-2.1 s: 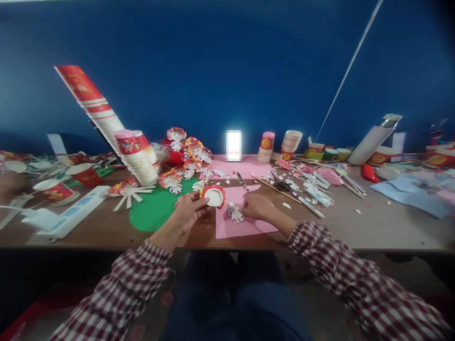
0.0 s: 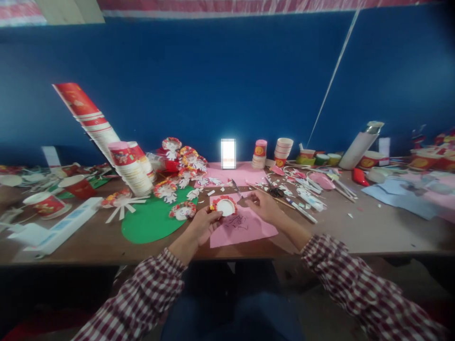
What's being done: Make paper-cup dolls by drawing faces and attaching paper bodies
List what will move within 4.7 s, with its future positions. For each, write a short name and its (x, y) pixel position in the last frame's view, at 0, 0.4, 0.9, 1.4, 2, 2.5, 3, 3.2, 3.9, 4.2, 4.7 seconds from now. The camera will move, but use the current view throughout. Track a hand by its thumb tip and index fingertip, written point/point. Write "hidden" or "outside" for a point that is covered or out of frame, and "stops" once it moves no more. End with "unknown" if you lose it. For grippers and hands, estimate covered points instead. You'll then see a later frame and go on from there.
white paper doll body cutout: (250, 197) (258, 204) stops
left hand: (224, 212)/(221, 207) (223, 216)/(220, 209) (220, 212)/(216, 206) (217, 216)/(213, 204) (216, 225)/(217, 214) (223, 226)/(222, 217) (219, 224)/(225, 219) (219, 222)/(226, 219) (221, 225)/(226, 225) stops
right hand: (248, 202)/(249, 198) (233, 211)/(235, 206) (231, 212)/(234, 207) (230, 213)/(234, 209) (233, 213)/(236, 210) (234, 217)/(235, 211) (234, 219)/(233, 215) stops

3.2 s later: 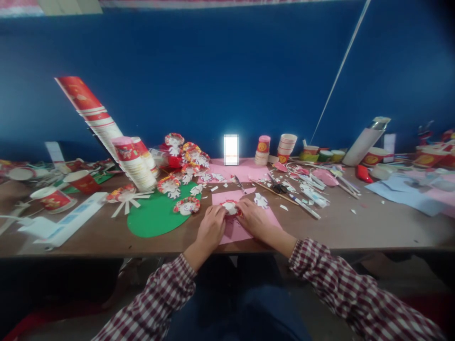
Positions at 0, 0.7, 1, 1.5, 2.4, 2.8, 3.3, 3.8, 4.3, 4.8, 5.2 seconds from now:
white and blue glue stick: (312, 195) (312, 195) (312, 195) (312, 195) (312, 195) (314, 193) (267, 304) outside (216, 271) (230, 276) (233, 279)
left hand: (223, 217)/(229, 214) (224, 220)/(230, 220) (225, 220)/(231, 218) (226, 220)/(230, 219) (228, 221)/(230, 217) (227, 220)/(230, 212) (258, 305)/(266, 281) outside (215, 282)/(221, 277) (236, 288)/(237, 270) (242, 293)/(241, 275)
right hand: (239, 214)/(236, 211) (239, 214)/(236, 214) (240, 215)/(236, 214) (239, 214)/(236, 214) (327, 203)/(323, 197) (324, 202)/(321, 197) (287, 315)/(275, 301) outside (281, 312)/(264, 276) (247, 317)/(243, 288) (248, 323)/(247, 296)

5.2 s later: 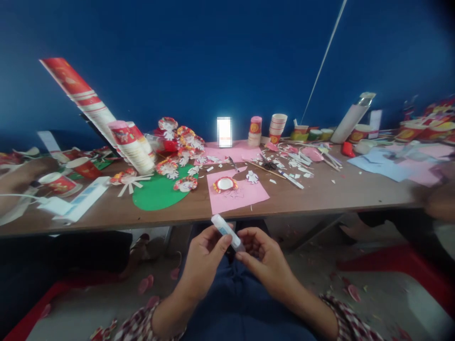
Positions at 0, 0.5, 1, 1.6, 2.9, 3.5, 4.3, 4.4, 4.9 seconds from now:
white and blue glue stick: (226, 231) (222, 224) (216, 235) (231, 223) (240, 205) (243, 176) (231, 181) stops
left hand: (231, 235)/(231, 226) (228, 227)/(228, 221) (220, 233)/(219, 230) (234, 222)/(240, 218) (222, 214)/(228, 212) (213, 186)/(219, 185) (218, 193)/(224, 190) stops
right hand: (237, 254)/(236, 239) (248, 234)/(243, 224) (293, 169)/(293, 167) (236, 225)/(227, 214) (238, 211)/(231, 195) (239, 178)/(237, 175) (229, 182)/(230, 184) (228, 183)/(230, 185) (225, 185)/(230, 187)

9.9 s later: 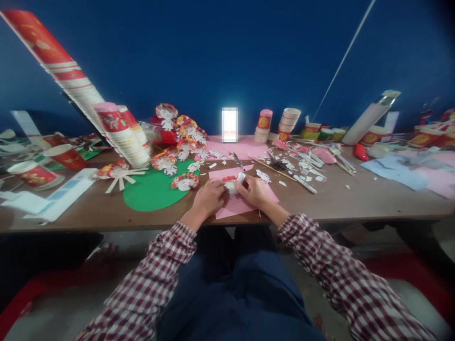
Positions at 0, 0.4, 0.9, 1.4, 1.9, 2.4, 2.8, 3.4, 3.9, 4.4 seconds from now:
white paper doll body cutout: (263, 176) (263, 176) (263, 176) (263, 176) (263, 192) stops
white and blue glue stick: (240, 179) (280, 158) (282, 151) (291, 148) (288, 147) (271, 157) (266, 157) (263, 152) stops
left hand: (225, 193)/(227, 192) (224, 192)/(228, 184) (262, 186)/(262, 190) (263, 174)/(262, 184) (261, 197)/(263, 197) (265, 201)/(264, 200) stops
right hand: (235, 183)/(239, 187) (270, 161)/(268, 162) (271, 159)/(273, 164) (278, 157)/(277, 162) (277, 158)/(274, 163) (262, 178)/(264, 181) (260, 180)/(264, 182) (262, 177)/(262, 177) stops

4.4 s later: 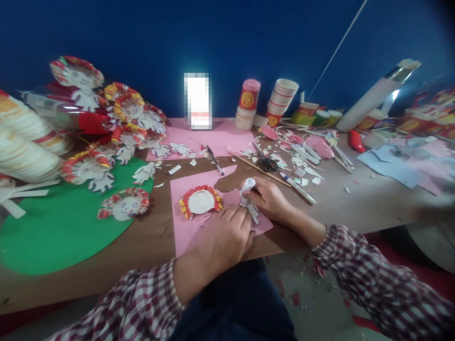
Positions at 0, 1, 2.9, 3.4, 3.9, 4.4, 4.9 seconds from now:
paper-cup doll head with red and yellow fringe: (200, 202) (200, 202) (200, 202) (200, 202) (200, 202) (206, 206) (212, 217)
white paper doll body cutout: (250, 207) (251, 207) (248, 218) (250, 221) (252, 219) (254, 216) (253, 266)
white and blue glue stick: (247, 187) (264, 193) hidden hidden hidden hidden hidden
right hand: (245, 191)/(242, 188) (252, 187)/(256, 190) (256, 210)/(253, 209) (259, 214)/(258, 213) (259, 213)/(259, 212) (256, 212)/(261, 208) (264, 259)/(254, 240)

